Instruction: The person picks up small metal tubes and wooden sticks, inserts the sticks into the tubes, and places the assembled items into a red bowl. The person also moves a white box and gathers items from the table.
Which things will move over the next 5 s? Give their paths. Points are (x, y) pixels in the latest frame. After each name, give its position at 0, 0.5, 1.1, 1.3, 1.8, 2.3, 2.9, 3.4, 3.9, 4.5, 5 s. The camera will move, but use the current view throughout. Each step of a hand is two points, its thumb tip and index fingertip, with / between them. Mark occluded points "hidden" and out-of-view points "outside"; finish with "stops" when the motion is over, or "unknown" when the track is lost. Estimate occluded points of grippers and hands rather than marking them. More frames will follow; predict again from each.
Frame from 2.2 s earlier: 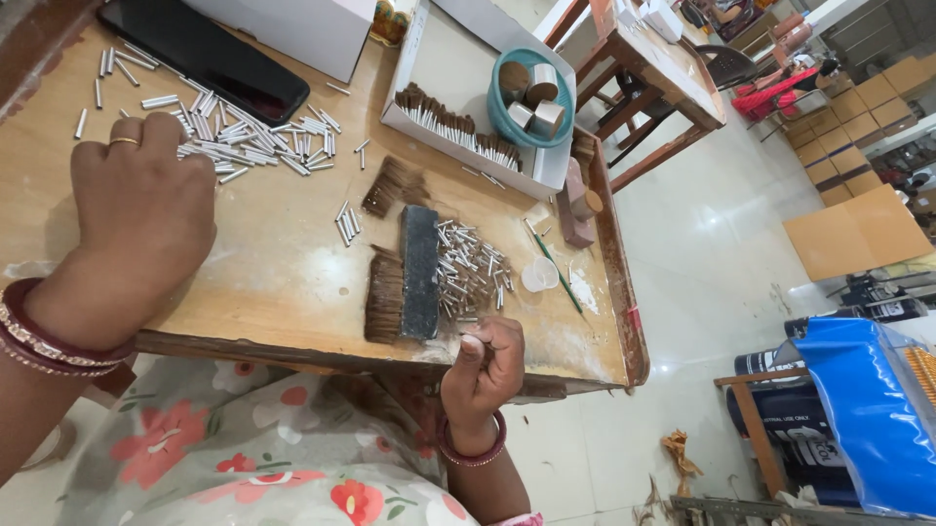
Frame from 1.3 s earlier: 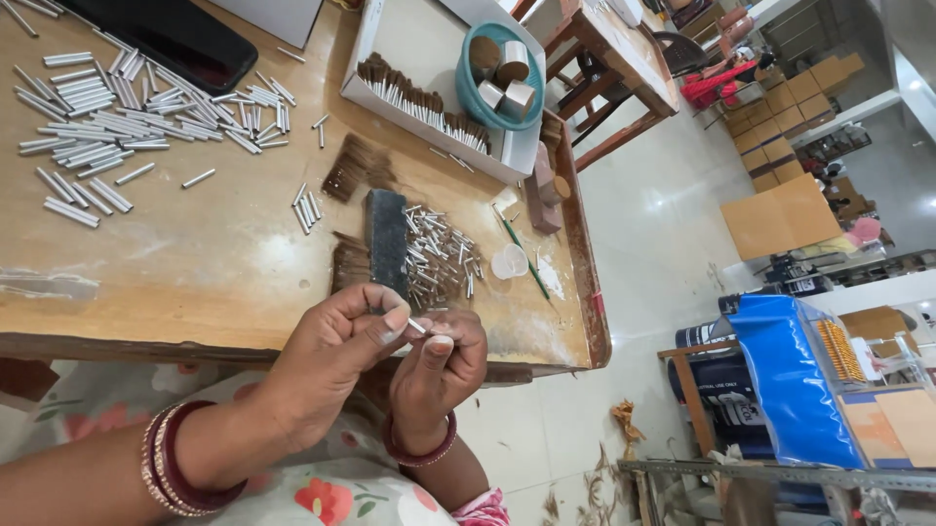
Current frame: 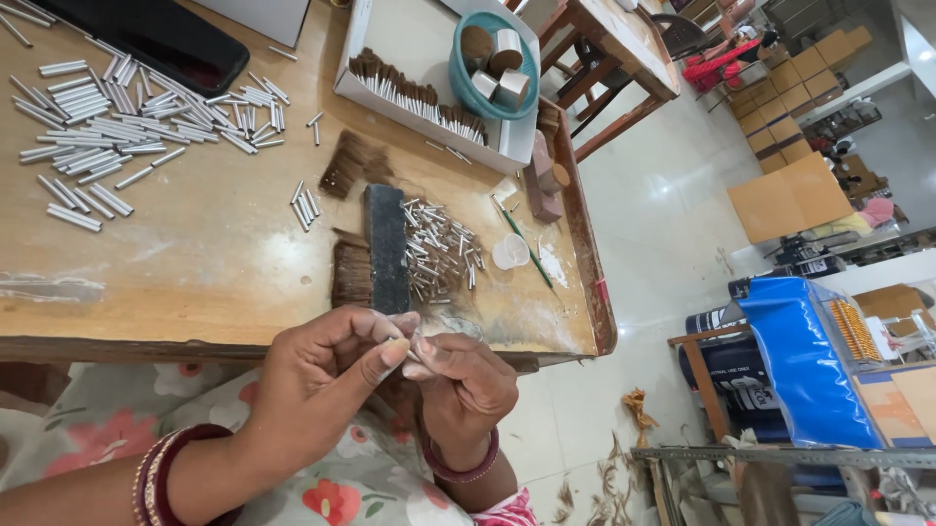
tuft of brown bristles: hidden hidden hidden hidden hidden (350, 324) (385, 349) (381, 348) (429, 330) (420, 339) (420, 348)
left hand: (393, 350)/(400, 350) (386, 357)/(390, 359) (346, 345)/(354, 246) (385, 344)/(354, 251) (318, 331)/(314, 273) (334, 337)/(329, 323) (377, 356)/(363, 358) (374, 360)/(361, 365) (188, 183)/(181, 164) (398, 323)/(400, 323) (388, 328)/(393, 328)
right hand: (418, 352)/(426, 351) (413, 350)/(420, 356) (387, 337)/(398, 311) (385, 338)/(399, 322) (348, 319)/(354, 317) (394, 323)/(398, 314) (400, 354)/(389, 350) (379, 366)/(389, 344) (440, 341)/(440, 332) (434, 347)/(430, 340) (426, 352)/(433, 343)

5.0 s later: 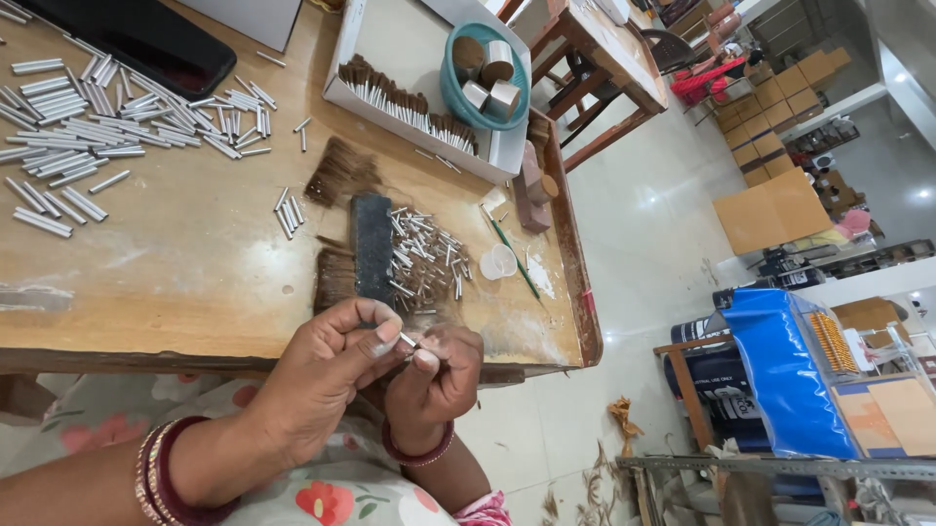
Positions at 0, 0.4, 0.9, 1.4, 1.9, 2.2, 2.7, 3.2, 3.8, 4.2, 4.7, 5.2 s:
small silver metal tube: (407, 340) (406, 345) (415, 355) (408, 350) (403, 311) hidden hidden hidden hidden hidden hidden hidden
tuft of brown bristles: hidden hidden hidden hidden hidden hidden hidden hidden (389, 344) (356, 326) (378, 346) (429, 329)
left hand: (388, 328)/(393, 328) (390, 338)/(397, 337) (395, 351)/(403, 351) (393, 349)/(403, 348) (377, 332)/(376, 299) (350, 337)/(361, 246) (314, 295)/(283, 226) (337, 334)/(332, 313) (379, 341)/(362, 348) (339, 321)/(327, 340) (369, 348)/(354, 359) (136, 188)/(131, 170)
right hand: (426, 352)/(432, 344) (397, 369)/(436, 327) (422, 352)/(430, 356) (411, 347)/(419, 350) (420, 318)/(422, 322) (386, 339)/(396, 315) (348, 329)/(352, 318) (351, 321)/(358, 312) (398, 347)/(403, 327) (407, 348)/(407, 342) (385, 343)/(389, 343) (434, 336)/(436, 331)

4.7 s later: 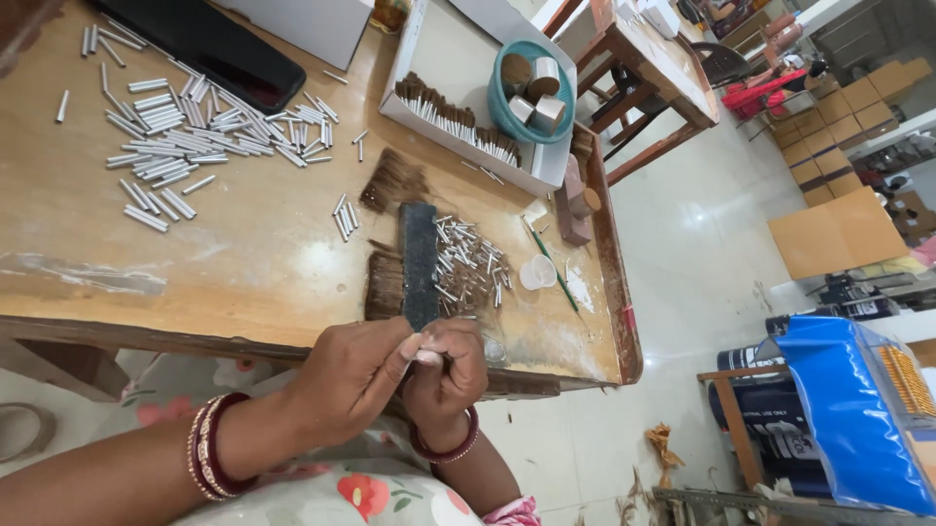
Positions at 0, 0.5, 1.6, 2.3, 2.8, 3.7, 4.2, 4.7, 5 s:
tuft of brown bristles: (420, 345) (467, 333) (456, 353) hidden hidden hidden hidden hidden hidden
left hand: (412, 346)/(396, 356) (214, 187)/(211, 171) (428, 338)/(436, 338) (433, 354)/(432, 358) (424, 361)/(431, 359) (352, 282)/(317, 213) (375, 340)/(372, 316) (417, 338)/(404, 340) (420, 351)/(407, 352)
right hand: (426, 343)/(429, 343) (472, 340)/(473, 336) (449, 353)/(464, 351) (457, 357)/(463, 355) (437, 360)/(449, 356) (387, 337)/(393, 326) (392, 325)/(398, 311) (432, 347)/(444, 340) (436, 349)/(429, 339)

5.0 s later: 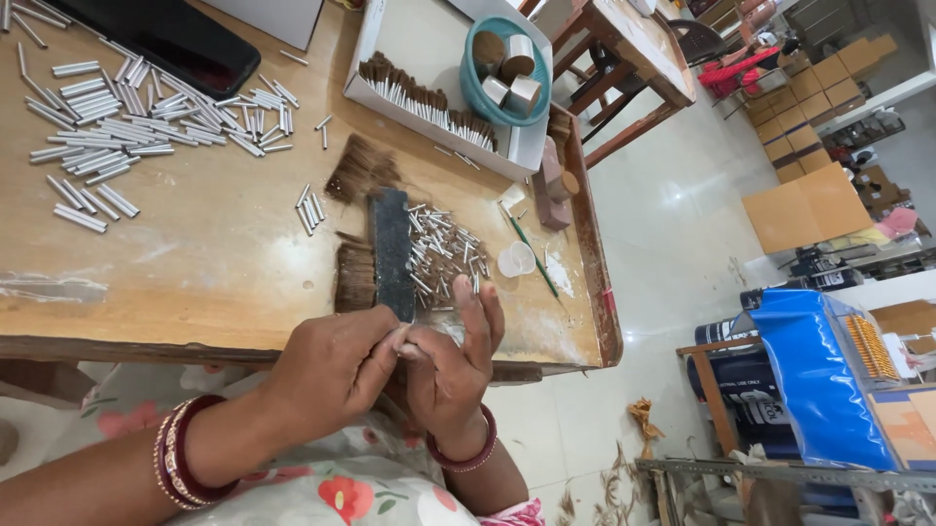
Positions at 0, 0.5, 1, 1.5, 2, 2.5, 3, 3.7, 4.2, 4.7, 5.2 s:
small silver metal tube: hidden hidden hidden hidden (428, 323) (422, 332) (426, 340) (423, 344) (432, 284) hidden hidden
tuft of brown bristles: (405, 340) (409, 343) (432, 334) (443, 326) (441, 330) (433, 340) hidden hidden hidden hidden hidden
left hand: (398, 341)/(385, 343) (392, 341)/(378, 350) (258, 237)/(268, 214) (234, 182)/(240, 170) (409, 312)/(414, 311) (403, 325)/(411, 323) (407, 332)/(413, 333) (406, 346)/(414, 343) (387, 300)/(384, 266) (408, 323)/(379, 232) (330, 299)/(315, 241)
right hand: (415, 339)/(408, 329) (397, 365)/(404, 322) (447, 335)/(447, 334) (449, 337)/(453, 331) (451, 339)/(447, 331) (427, 342)/(443, 339) (435, 343)/(449, 342) (421, 344)/(433, 345) (444, 295)/(451, 294) (404, 320)/(413, 308) (363, 310)/(367, 305)

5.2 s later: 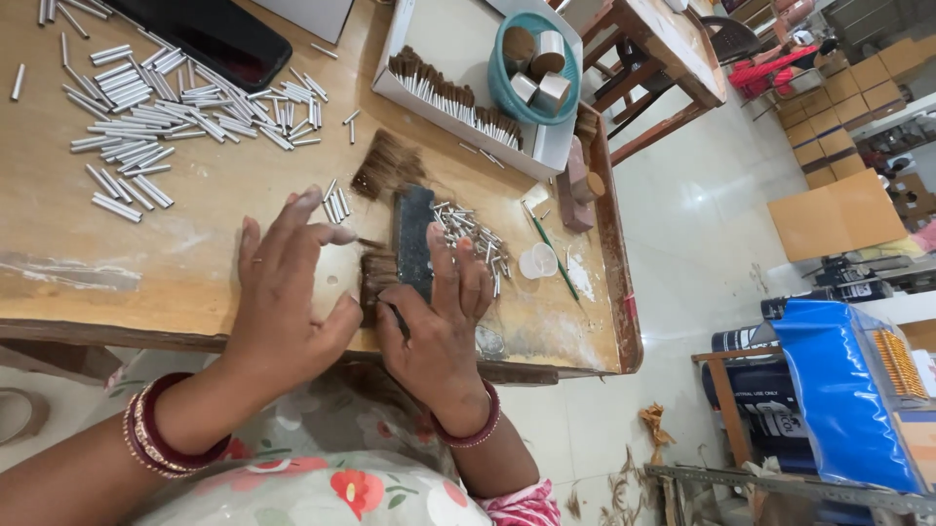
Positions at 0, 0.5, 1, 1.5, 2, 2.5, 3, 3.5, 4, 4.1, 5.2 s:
small silver metal tube: hidden hidden hidden hidden hidden hidden (450, 314) (445, 333) (451, 339) (450, 342) (440, 338)
tuft of brown bristles: hidden hidden (429, 327) (407, 311) (420, 330) (465, 326) (461, 325) (458, 342) hidden hidden hidden
left hand: (351, 292)/(338, 232) (376, 318)/(372, 296) (421, 323)/(403, 329) (383, 302)/(371, 319) (412, 329)/(396, 342) (190, 130)/(189, 115) (436, 309)/(439, 308) (425, 322)/(435, 323) (429, 335)/(436, 334) stops
right hand: (383, 304)/(387, 299) (393, 302)/(398, 293) (435, 327)/(438, 319) (438, 348)/(442, 327) (425, 327)/(428, 330) (472, 339)/(475, 329) (475, 340)/(467, 332) (459, 338)/(469, 342) (460, 345)/(472, 346) (447, 356)/(472, 347) (438, 342)/(452, 344)

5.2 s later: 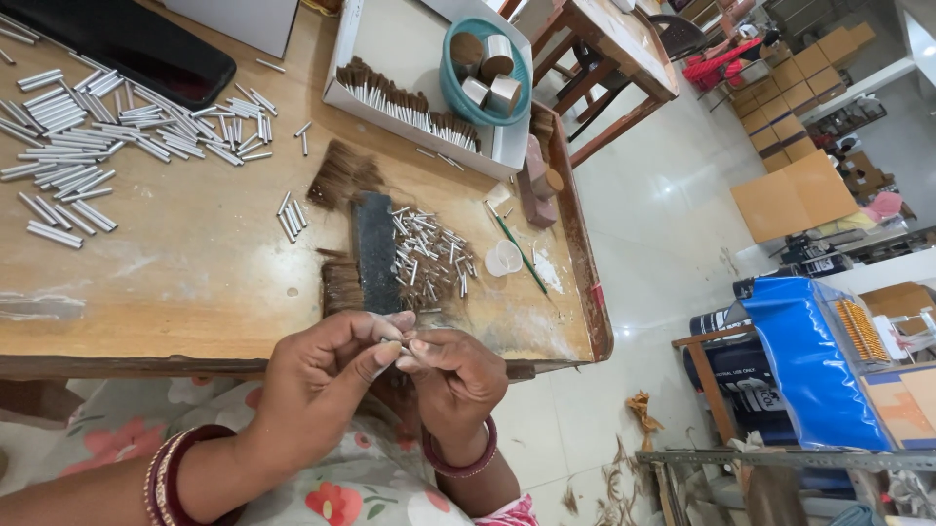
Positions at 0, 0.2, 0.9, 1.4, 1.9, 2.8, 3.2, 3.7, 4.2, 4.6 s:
left hand: (387, 349)/(398, 348) (384, 349)/(396, 347) (269, 252)/(250, 216) (280, 253)/(258, 224) (340, 338)/(333, 256) (317, 338)/(310, 280) (336, 341)/(330, 319) (369, 348)/(359, 351) (342, 340)/(337, 351) (364, 349)/(355, 362)
right hand: (404, 351)/(418, 352) (410, 346)/(421, 355) (547, 280)/(555, 268) (478, 276)/(480, 277) (362, 329)/(365, 327) (340, 328)/(343, 326) (354, 324)/(361, 313) (389, 352)/(394, 338) (388, 372)/(393, 347) (375, 337)/(383, 339)

